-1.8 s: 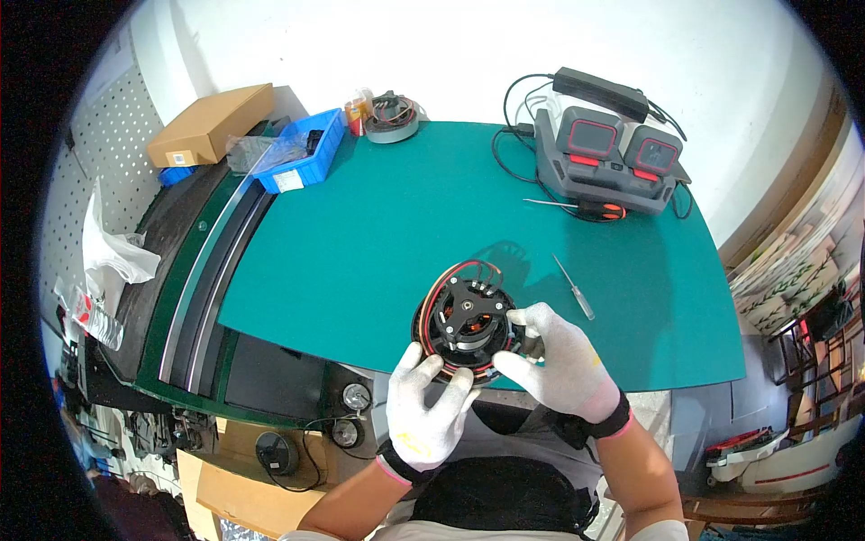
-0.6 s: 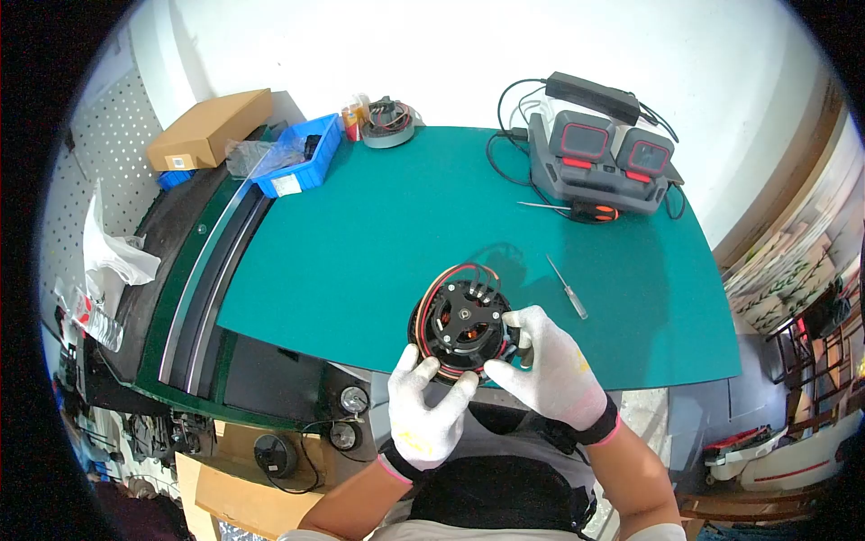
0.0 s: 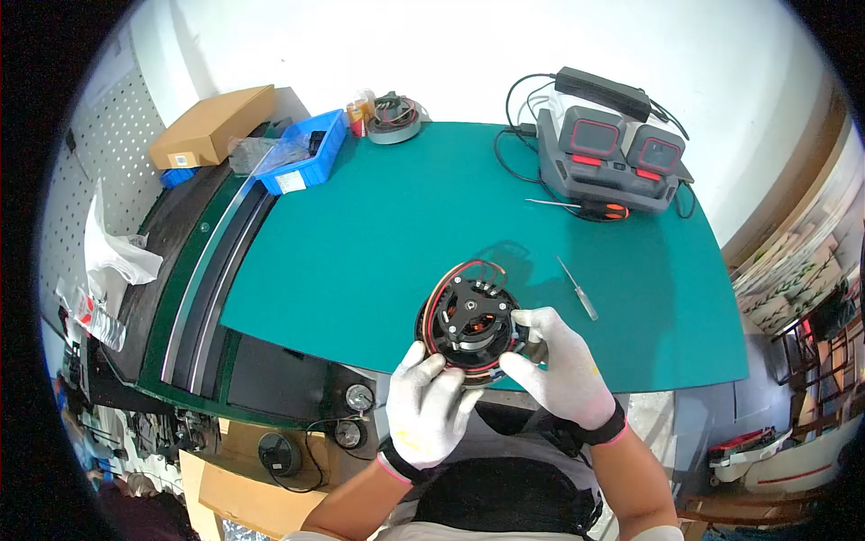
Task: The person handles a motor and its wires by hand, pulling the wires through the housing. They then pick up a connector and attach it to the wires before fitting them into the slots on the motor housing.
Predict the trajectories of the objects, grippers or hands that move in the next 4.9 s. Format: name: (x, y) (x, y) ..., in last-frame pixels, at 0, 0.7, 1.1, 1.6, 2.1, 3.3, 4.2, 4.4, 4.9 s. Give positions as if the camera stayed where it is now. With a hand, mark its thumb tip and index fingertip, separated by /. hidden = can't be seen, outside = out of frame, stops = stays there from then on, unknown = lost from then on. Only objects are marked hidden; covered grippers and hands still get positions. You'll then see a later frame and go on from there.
red, orange and black wire bundle with connectors: (438, 354) (438, 355) (439, 354) (440, 354) (440, 358) (457, 377) (462, 389) (467, 390) (475, 402)
left hand: (473, 392)/(465, 375) (471, 396)/(476, 375) (471, 398)/(472, 378) (470, 396)/(473, 377) (469, 396)/(472, 378) (473, 417)/(449, 376) (409, 369)/(414, 369) (406, 364)/(416, 366) (436, 398)/(440, 389)
right hand: (502, 361)/(516, 318) (508, 359)/(517, 321) (517, 348)/(517, 320) (518, 346)/(520, 320) (536, 341)/(525, 310) (547, 334)/(549, 302) (553, 338)/(553, 294) (552, 342)/(552, 294) (560, 351)/(556, 309)

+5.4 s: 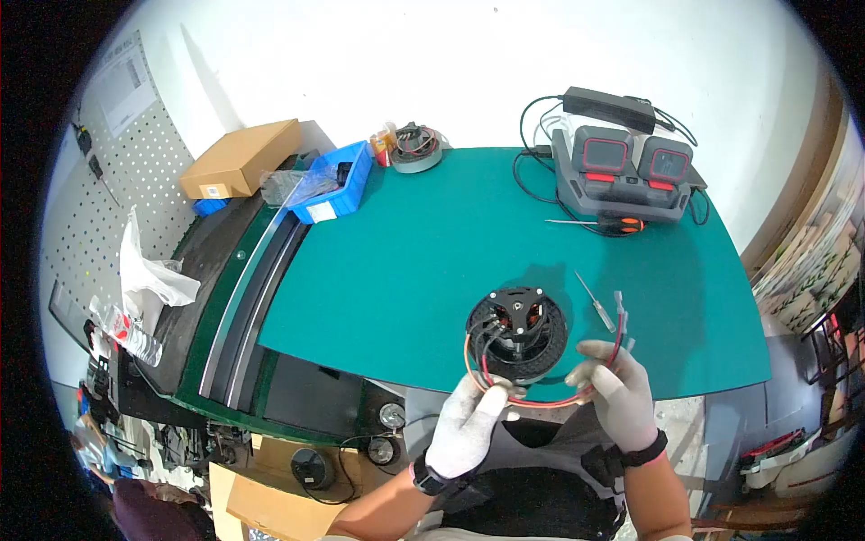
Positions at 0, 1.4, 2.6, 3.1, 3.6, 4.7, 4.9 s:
red, orange and black wire bundle with connectors: (538, 403) (513, 417) (508, 429) stops
left hand: (498, 391)/(504, 382) (462, 332)/(484, 363) (465, 342)/(479, 334) (448, 325)/(452, 314) (481, 333)/(469, 330) (490, 313)/(477, 330) (476, 317)/(483, 347)
right hand: (594, 372)/(579, 350) (512, 352)/(534, 272) (512, 358)/(545, 307) stops

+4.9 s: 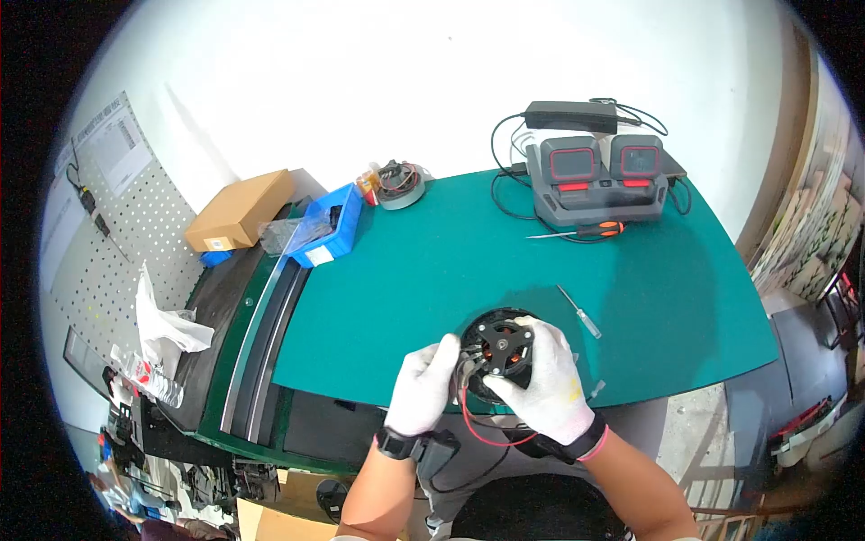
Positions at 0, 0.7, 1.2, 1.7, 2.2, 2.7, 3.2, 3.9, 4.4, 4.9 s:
round black electric motor: (501, 352) (499, 353) (496, 352) (497, 350) (493, 350) (483, 352) stops
red, orange and black wire bundle with connectors: (492, 442) (488, 441) (492, 441) (492, 435) (494, 442) (491, 415) (477, 419) (494, 417) (487, 418) (495, 415)
left hand: (455, 340)/(465, 367) (467, 365)/(471, 373) (469, 368)/(475, 390) (462, 387)/(455, 364) (455, 390)/(465, 391) (444, 369)/(464, 375) (451, 372)/(461, 390) (471, 385)/(484, 398) (463, 387)/(471, 400) (478, 385)/(485, 393)
right hand: (493, 378)/(518, 323) (494, 379)/(515, 323) (494, 378)/(520, 321) (493, 377)/(520, 317) (502, 374)/(535, 311) (463, 333)/(466, 316) (467, 336)/(469, 323) (462, 342)/(472, 324) stops

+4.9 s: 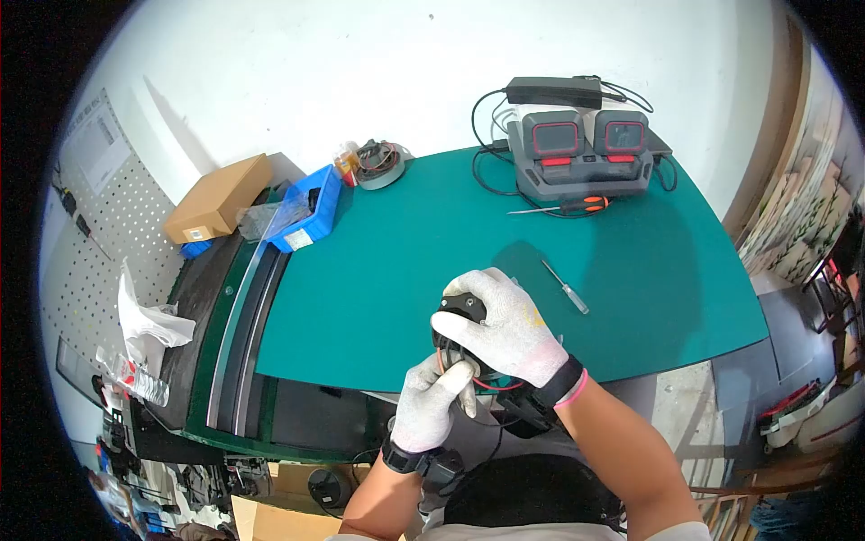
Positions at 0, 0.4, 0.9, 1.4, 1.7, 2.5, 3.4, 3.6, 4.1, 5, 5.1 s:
red, orange and black wire bundle with connectors: (482, 395) (483, 397) (483, 402) (486, 404) (479, 407) (488, 412) (492, 422) (491, 431) (489, 437) (480, 433) (473, 438)
left hand: (464, 363)/(471, 372) (466, 364)/(466, 380) (461, 374)/(472, 379) (460, 378)/(482, 374) (458, 386)/(472, 378) (464, 379)/(482, 377) (475, 398)/(494, 405) (456, 397)/(471, 414) (426, 388)/(444, 383) (552, 467)/(545, 454) (552, 472)/(552, 460)
right hand: (445, 319)/(455, 296) (443, 320)/(454, 297) (448, 327)/(463, 281) (496, 414)/(494, 389) (480, 418)/(479, 404) (478, 424)/(470, 416) (476, 429)/(482, 419) (493, 446)/(498, 432) (551, 471)/(556, 457) (587, 462)/(588, 448) (574, 472)/(574, 457)

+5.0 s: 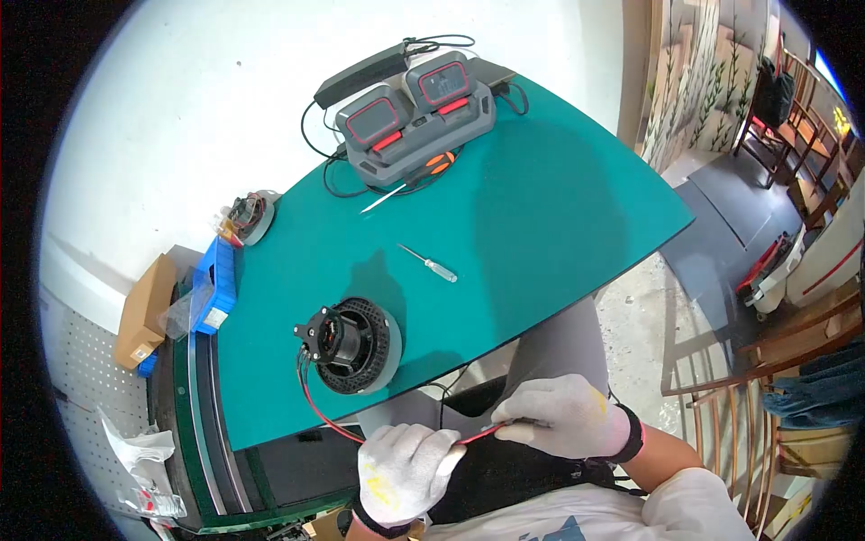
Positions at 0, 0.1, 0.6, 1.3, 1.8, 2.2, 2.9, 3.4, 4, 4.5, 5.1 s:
right hand: (499, 441)/(496, 425) (492, 453)/(487, 437) (493, 430)/(478, 411) (500, 415)/(489, 411) (498, 414)/(486, 413) (496, 419)/(483, 417) (494, 423)/(483, 416) (492, 422)/(485, 421) (493, 423)/(483, 420) (492, 427)/(482, 420) (484, 440)/(465, 404)

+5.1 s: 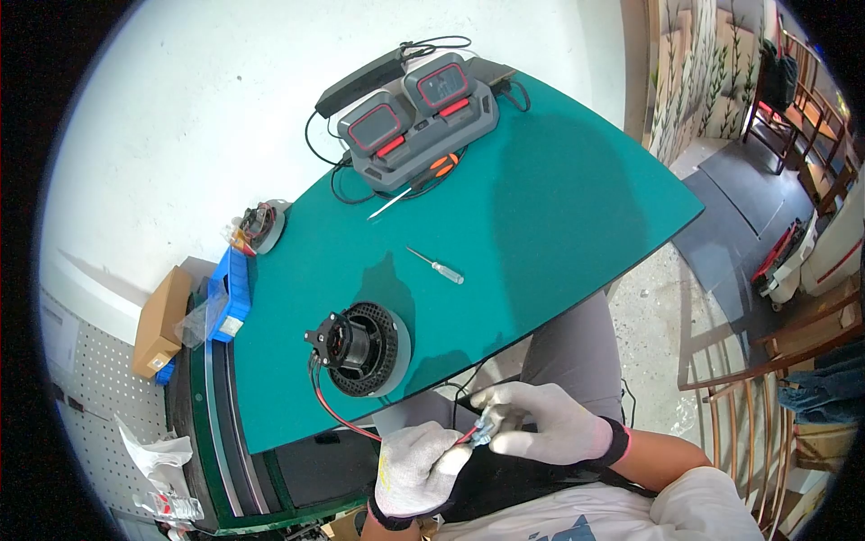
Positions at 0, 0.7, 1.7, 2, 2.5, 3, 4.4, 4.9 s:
right hand: (490, 441)/(472, 405) (488, 441)/(481, 422) (492, 436)/(478, 412) (493, 434)/(479, 404) (490, 438)/(475, 410) (494, 434)/(471, 390) (487, 438)/(475, 405) (482, 446)/(469, 423)

